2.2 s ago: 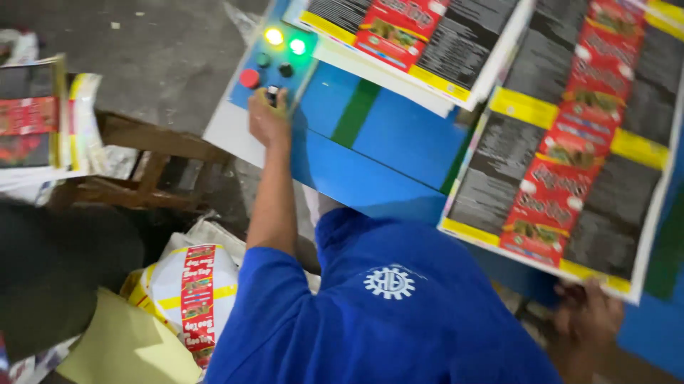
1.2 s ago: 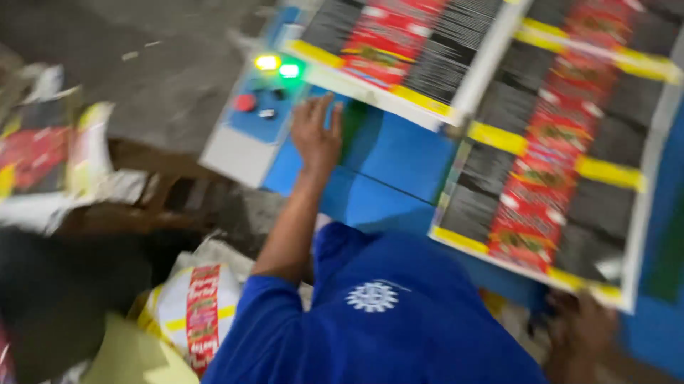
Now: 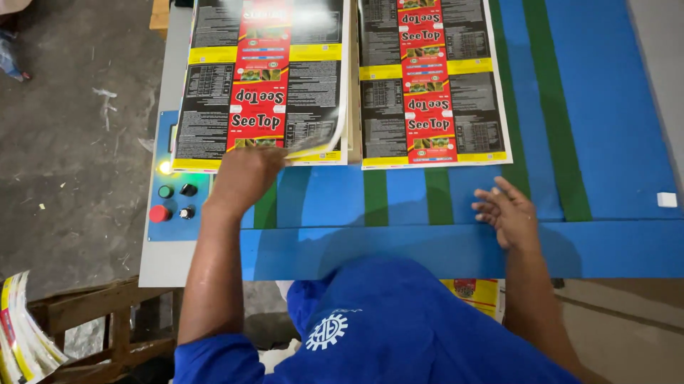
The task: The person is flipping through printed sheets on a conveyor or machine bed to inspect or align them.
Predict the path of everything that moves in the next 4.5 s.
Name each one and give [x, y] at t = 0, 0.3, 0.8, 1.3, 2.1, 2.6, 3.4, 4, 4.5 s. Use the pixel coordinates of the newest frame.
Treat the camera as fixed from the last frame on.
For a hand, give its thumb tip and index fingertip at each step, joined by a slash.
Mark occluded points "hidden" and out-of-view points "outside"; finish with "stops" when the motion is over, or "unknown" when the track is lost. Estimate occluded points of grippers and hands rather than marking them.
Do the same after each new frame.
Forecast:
See Top printed sheet: [263, 66] [259, 61] [345, 102] [431, 117] [439, 124] [433, 92] [463, 72] stops
See Top printed sheet: hidden [317, 128] [317, 128] [272, 76] [275, 89] [266, 79] [337, 103] [433, 111] [452, 133]
See Top printed sheet: hidden hidden hidden hidden hidden [322, 133] [322, 133] [275, 90] [269, 88]
left hand: [290, 164]/[281, 158] [265, 129]/[263, 130] [392, 215]/[392, 187] [306, 167]/[296, 144] [306, 158]/[296, 149] [275, 147]/[276, 143] [400, 218]/[399, 192] [312, 184]/[304, 156] [287, 142]/[282, 140]
right hand: [495, 191]/[496, 179] [456, 193]/[454, 178] [435, 190]/[427, 184] [519, 223]/[515, 217] [513, 218]/[511, 212] [502, 172]/[496, 167] [431, 195]/[422, 187] [527, 217]/[524, 208] [534, 233]/[529, 225]

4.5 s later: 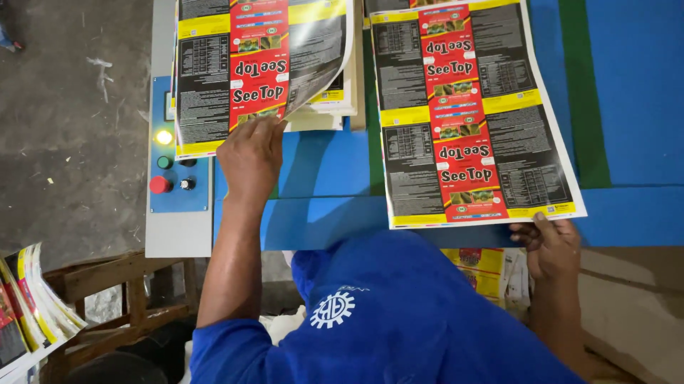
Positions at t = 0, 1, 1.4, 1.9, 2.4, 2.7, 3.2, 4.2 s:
See Top printed sheet: [457, 111] [434, 70] [462, 57] [462, 57] [462, 57] [462, 57] [462, 57] hidden
See Top printed sheet: [260, 64] [262, 59] [296, 70] [361, 83] [445, 87] [458, 103] [451, 112] [437, 56]
See Top printed sheet: [329, 91] [329, 91] [329, 91] [329, 91] [329, 91] [329, 91] [255, 49] [255, 47]
left hand: [281, 123]/[275, 121] [283, 134]/[281, 125] [354, 167]/[353, 151] [372, 172]/[365, 149] [319, 145]/[290, 107] [312, 127]/[280, 85] [293, 110]/[277, 97] [275, 108]/[275, 108]
right hand: [540, 214]/[536, 205] [506, 162]/[501, 154] [454, 179]/[451, 162] [466, 179]/[459, 172] [526, 203]/[524, 194] [535, 213]/[532, 205] [524, 217]/[521, 210] [500, 130]/[494, 129]

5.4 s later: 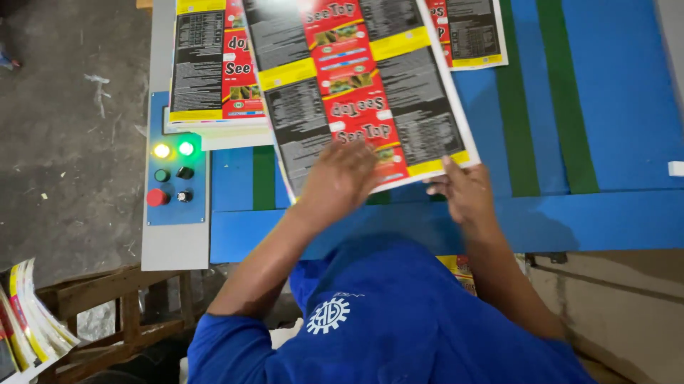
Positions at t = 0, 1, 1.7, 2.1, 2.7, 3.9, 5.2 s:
See Top printed sheet: [347, 73] [434, 107] [425, 68] [469, 47] [469, 47] hidden hidden
See Top printed sheet: [208, 62] [254, 62] [246, 55] [312, 74] [388, 85] [444, 111] [482, 31]
See Top printed sheet: hidden hidden [209, 59] [209, 59] [209, 59] [254, 54] [316, 72]
left hand: [382, 185]/[377, 158] [278, 111]/[281, 113] [275, 114]/[276, 107] [374, 175]/[376, 162] [333, 136]/[329, 117] [286, 102]/[274, 112] [379, 179]/[384, 160]
right hand: [444, 160]/[439, 154] [514, 201]/[509, 196] [502, 161]/[501, 152] [436, 179]/[431, 163] [487, 182]/[484, 176] [524, 213]/[520, 207] [436, 178]/[429, 164]

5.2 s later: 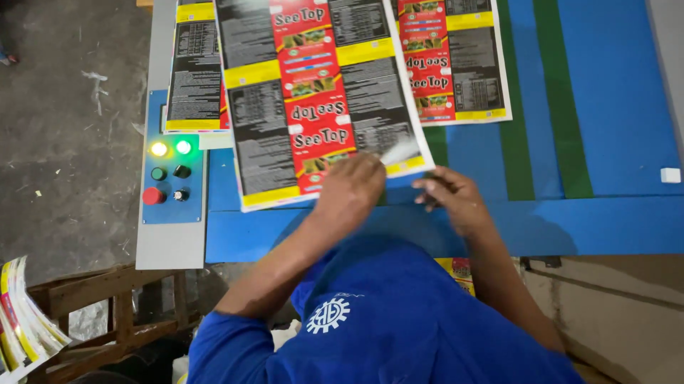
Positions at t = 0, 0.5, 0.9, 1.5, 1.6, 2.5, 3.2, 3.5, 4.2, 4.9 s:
See Top printed sheet: [312, 80] [371, 94] [422, 103] [442, 121] [440, 119] [480, 45] [480, 45] [480, 45] [480, 45] hidden
See Top printed sheet: [195, 66] [195, 66] [195, 66] [260, 64] [261, 63] [258, 70] [344, 94] [400, 89] [441, 116] [432, 81]
See Top printed sheet: hidden hidden hidden hidden hidden hidden [206, 75] [240, 66] [248, 51] [263, 66]
left hand: [374, 183]/[380, 165] [336, 147]/[331, 127] [311, 147]/[282, 107] [279, 108]/[266, 115] [286, 117]/[272, 120] [283, 130]/[284, 118] [367, 173]/[362, 147] [307, 133]/[296, 110] [275, 107]/[265, 111] [303, 134]/[298, 137]
right hand: [431, 183]/[424, 169] [479, 189]/[475, 181] [517, 213]/[514, 205] [529, 224]/[524, 220] [526, 221]/[521, 218] [493, 184]/[495, 171] [463, 180]/[459, 172] [510, 189]/[506, 181] [531, 218]/[527, 210] [511, 188]/[505, 184]

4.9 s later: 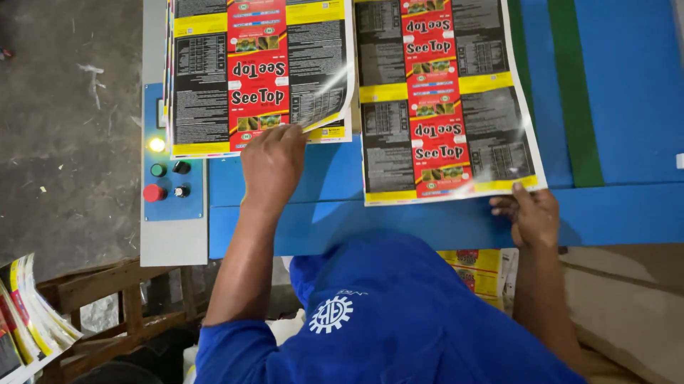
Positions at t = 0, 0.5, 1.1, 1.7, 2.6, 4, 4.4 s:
See Top printed sheet: [434, 91] [433, 66] [433, 66] hidden hidden hidden hidden
See Top printed sheet: [259, 66] [254, 63] [334, 90] [445, 91] [447, 119] [482, 50] hidden
See Top printed sheet: hidden [321, 124] [321, 124] [255, 68] [246, 71] [356, 90] [428, 92]
See Top printed sheet: hidden hidden hidden hidden [316, 115] [316, 115] [257, 70]
left hand: [302, 135]/[297, 138] [280, 130]/[279, 121] [407, 211]/[404, 184] [301, 156]/[292, 130] [266, 120]/[261, 116] [389, 190]/[385, 161] [313, 166]/[303, 131]
right hand: [516, 185]/[511, 180] [509, 170]/[509, 157] [443, 184]/[434, 176] [541, 202]/[537, 196] [529, 215]/[523, 209] [465, 183]/[458, 174] [533, 198]/[529, 191]

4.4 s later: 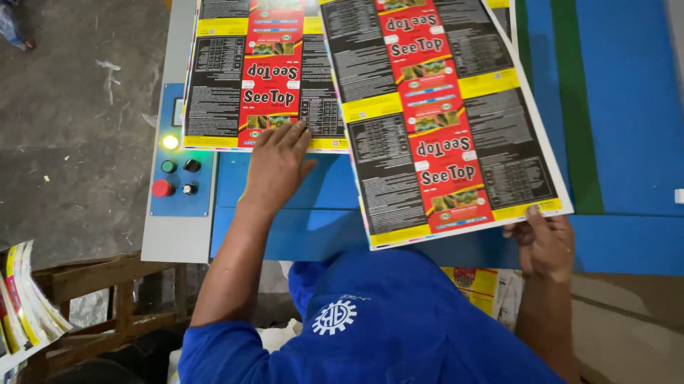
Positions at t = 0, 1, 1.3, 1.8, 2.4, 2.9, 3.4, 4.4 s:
See Top printed sheet: [431, 98] [455, 124] [444, 115] [440, 85] [472, 61] [472, 61] [472, 61] hidden
See Top printed sheet: [267, 66] [265, 65] [281, 78] [279, 73] [332, 93] [405, 102] [456, 117] [444, 107]
See Top printed sheet: hidden [335, 131] [335, 131] [335, 131] [335, 131] [252, 70] [267, 56] [281, 70]
left hand: [315, 164]/[307, 129] [289, 127]/[291, 124] [316, 145]/[311, 137] [299, 139]/[297, 131] [405, 204]/[405, 189] [338, 175]/[332, 151] [299, 142]/[298, 144] [323, 147]/[318, 142]
right hand: [531, 207]/[527, 200] [535, 223]/[532, 216] [518, 215]/[514, 210] [507, 177]/[505, 168] [433, 200]/[423, 187] [512, 206]/[507, 200] [544, 224]/[538, 216] [513, 208]/[509, 202]

